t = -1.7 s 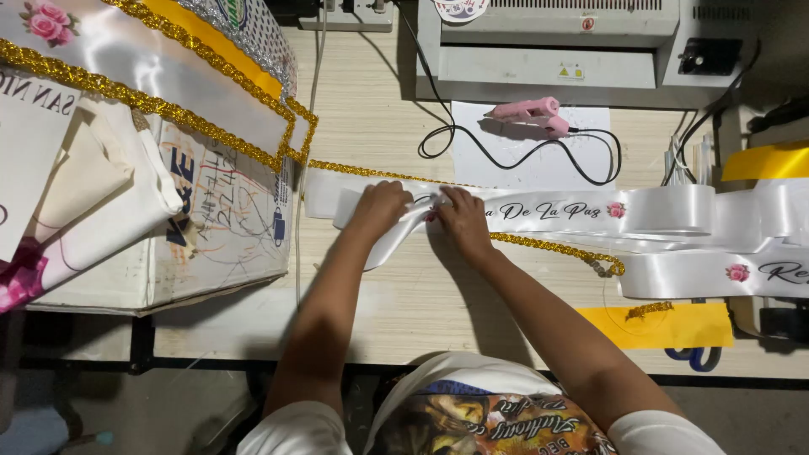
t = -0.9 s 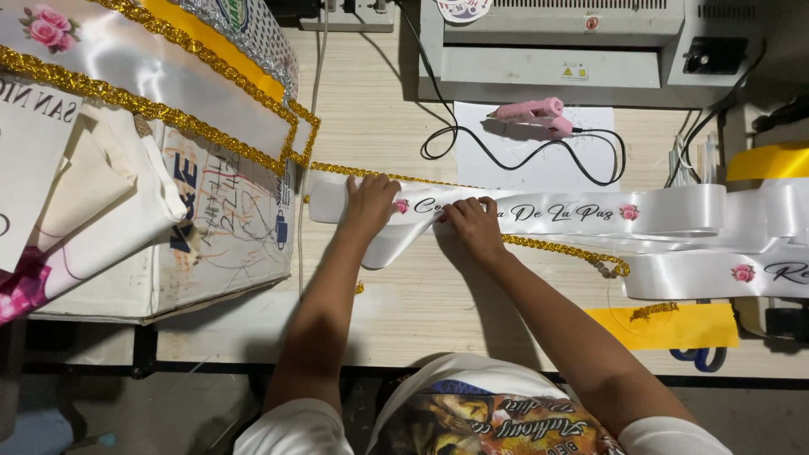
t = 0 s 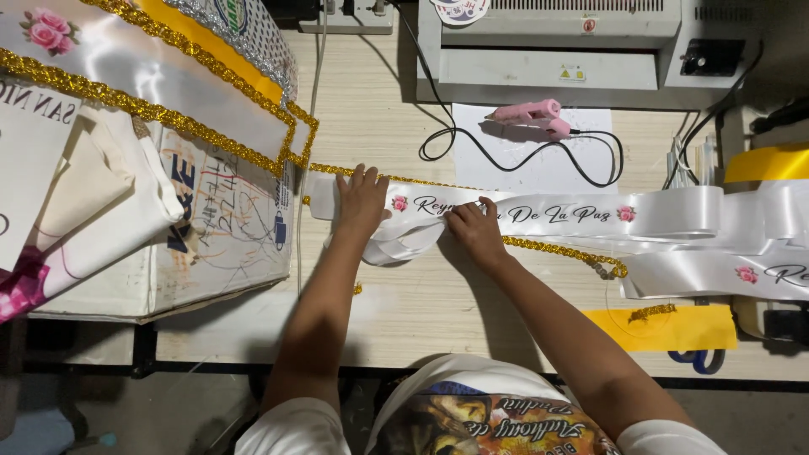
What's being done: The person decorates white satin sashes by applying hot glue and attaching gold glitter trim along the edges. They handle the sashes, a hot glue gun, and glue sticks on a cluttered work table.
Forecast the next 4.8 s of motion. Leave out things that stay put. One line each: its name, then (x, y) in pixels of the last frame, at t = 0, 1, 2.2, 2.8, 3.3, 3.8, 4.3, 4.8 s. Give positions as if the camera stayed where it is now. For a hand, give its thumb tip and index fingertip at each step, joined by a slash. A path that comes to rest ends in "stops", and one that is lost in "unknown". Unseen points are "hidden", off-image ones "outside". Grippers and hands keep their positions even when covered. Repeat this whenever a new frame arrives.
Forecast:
bunch of white printed satin sashes: (533, 214) (510, 208) (537, 220) stops
left hand: (386, 215)/(385, 180) (429, 223)/(420, 198) (398, 204)/(401, 193) (395, 230)/(393, 231) (417, 214)/(415, 191) (427, 223)/(427, 220) (401, 221)/(400, 222) (383, 220)/(378, 210)
right hand: (451, 223)/(447, 214) (428, 218)/(426, 205) (484, 224)/(480, 211) (484, 219)/(481, 211) (481, 232)/(474, 199) (479, 236)/(473, 217) (479, 227)/(477, 215) (481, 227)/(478, 214)

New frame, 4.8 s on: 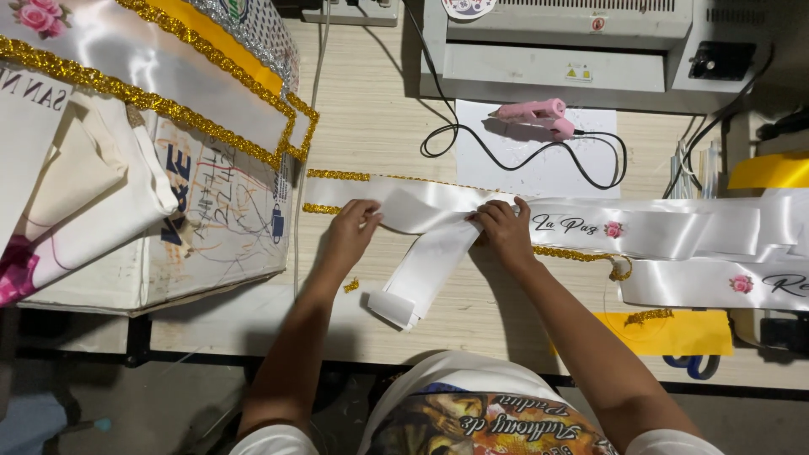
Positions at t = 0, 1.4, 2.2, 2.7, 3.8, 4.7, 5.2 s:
bunch of white printed satin sashes: (535, 224) (536, 224) (535, 222) (533, 225) (524, 221) (523, 219) (515, 218)
left hand: (382, 218)/(378, 208) (398, 260)/(399, 261) (391, 202)/(375, 192) (398, 207)/(375, 182) (389, 199)/(382, 190) (376, 175)/(373, 185) (374, 194)/(368, 185)
right hand: (481, 229)/(479, 215) (477, 235)/(476, 205) (477, 241)/(473, 214) (476, 226)/(469, 210) (455, 206)/(464, 191) (451, 221)/(424, 215) (455, 200)/(466, 199)

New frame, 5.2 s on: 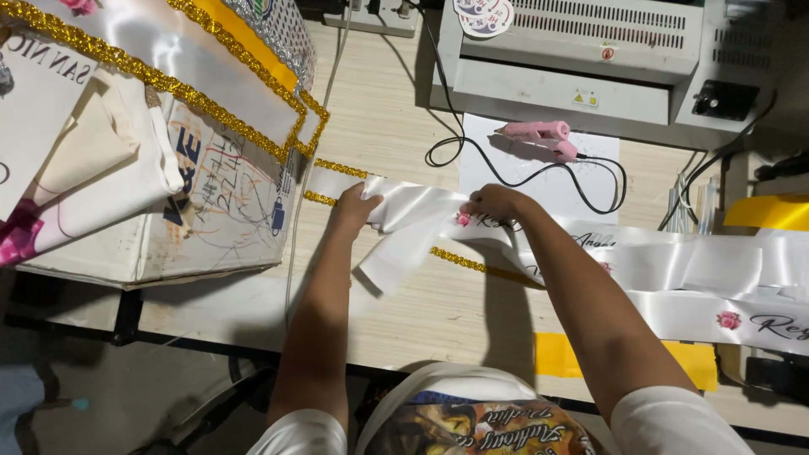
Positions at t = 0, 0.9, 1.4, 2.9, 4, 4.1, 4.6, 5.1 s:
bunch of white printed satin sashes: (518, 236) (522, 247) (507, 215) (499, 236) (469, 230) (470, 230) (475, 235) (484, 235)
left hand: (382, 198)/(377, 189) (380, 178)/(367, 195) (347, 137)/(343, 139) (399, 182)/(411, 173) (430, 180)/(442, 182) (430, 182)/(443, 186) (436, 188)/(449, 190) (442, 193)/(445, 199)
right hand: (461, 212)/(471, 213) (450, 235)/(455, 222) (567, 241)/(568, 230) (439, 173)/(436, 145) (459, 156)/(457, 148) (460, 156)/(456, 148) (469, 148)/(474, 124) (471, 166)/(479, 159)

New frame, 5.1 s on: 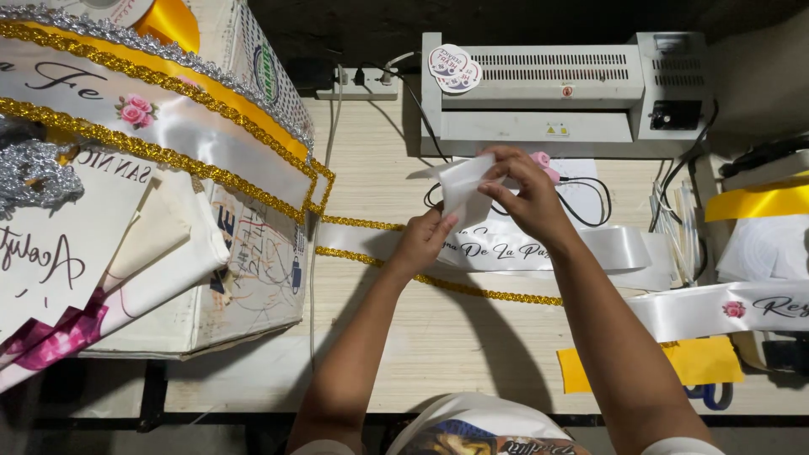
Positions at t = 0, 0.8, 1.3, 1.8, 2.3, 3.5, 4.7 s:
left hand: (455, 218)/(457, 223) (448, 212)/(457, 213) (446, 209)/(456, 215) (453, 222)/(462, 207) (451, 209)/(463, 206) (452, 196)/(467, 199) (438, 186)/(447, 174)
right hand: (481, 190)/(487, 183) (491, 192)/(496, 185) (497, 190)/(501, 186) (523, 163)/(524, 158) (520, 160)/(520, 153) (498, 175)/(499, 165) (487, 180)/(493, 175)

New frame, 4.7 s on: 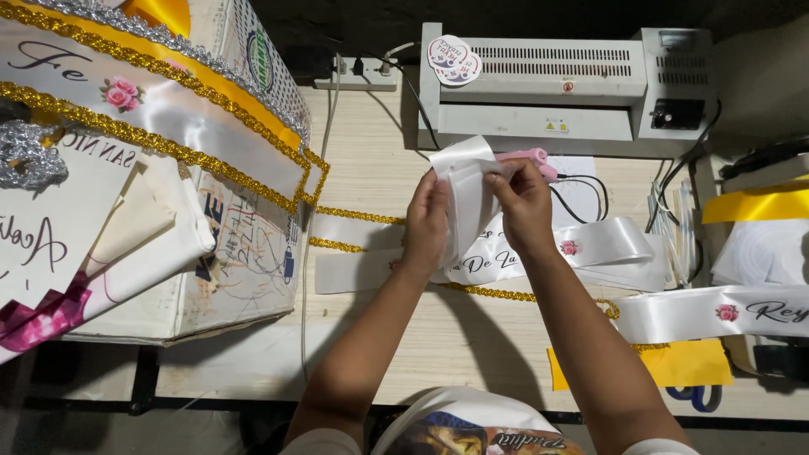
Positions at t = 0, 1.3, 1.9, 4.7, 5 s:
bunch of white printed satin sashes: (496, 253) (502, 257) (491, 255) (504, 190) (499, 205)
left hand: (439, 183)/(449, 171) (431, 180)/(452, 177) (419, 171)/(427, 166) unknown
right hand: (490, 179)/(495, 173) (484, 187)/(484, 172) (445, 228)/(442, 208) (590, 270)/(557, 250) (604, 277)/(588, 272)

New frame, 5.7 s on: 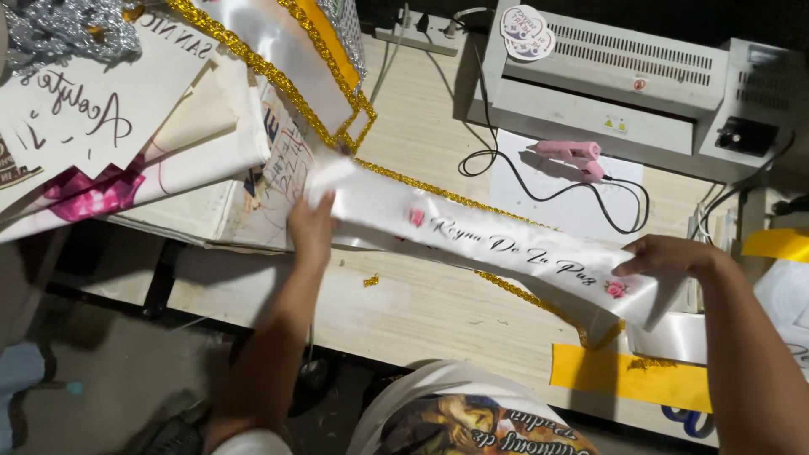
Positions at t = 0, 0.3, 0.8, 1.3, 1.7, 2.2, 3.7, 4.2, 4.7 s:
bunch of white printed satin sashes: (512, 250) (502, 260) (524, 270) (512, 256) (660, 297) outside outside stops
gold-edged Rosa Mystica sash: (487, 215) (487, 215) (487, 215) (487, 215) (487, 215) (487, 215) (530, 209) (526, 200) (536, 196)
gold glitter trim strand: (496, 282) (496, 282) (496, 282) (496, 282) (496, 282) (496, 282) (489, 248) (494, 236) (496, 233)
pink hot glue gun: (570, 153) (570, 153) (570, 153) (570, 153) (570, 153) (570, 153) (570, 153) (570, 153) (570, 129)
left hand: (332, 192)/(330, 196) (339, 231)/(335, 227) (441, 242)/(438, 225) (339, 120)/(328, 115) (434, 169)/(423, 154) (628, 332)/(620, 316) (402, 183)/(398, 163) (399, 179)/(403, 157) (399, 175)/(398, 159)
right hand: (616, 271)/(626, 257) (597, 270)/(598, 260) (470, 260)/(468, 214) (539, 303)/(539, 294) (742, 367)/(730, 359) outside (570, 286)/(567, 281) (721, 287)/(732, 288) (563, 159)/(565, 143)

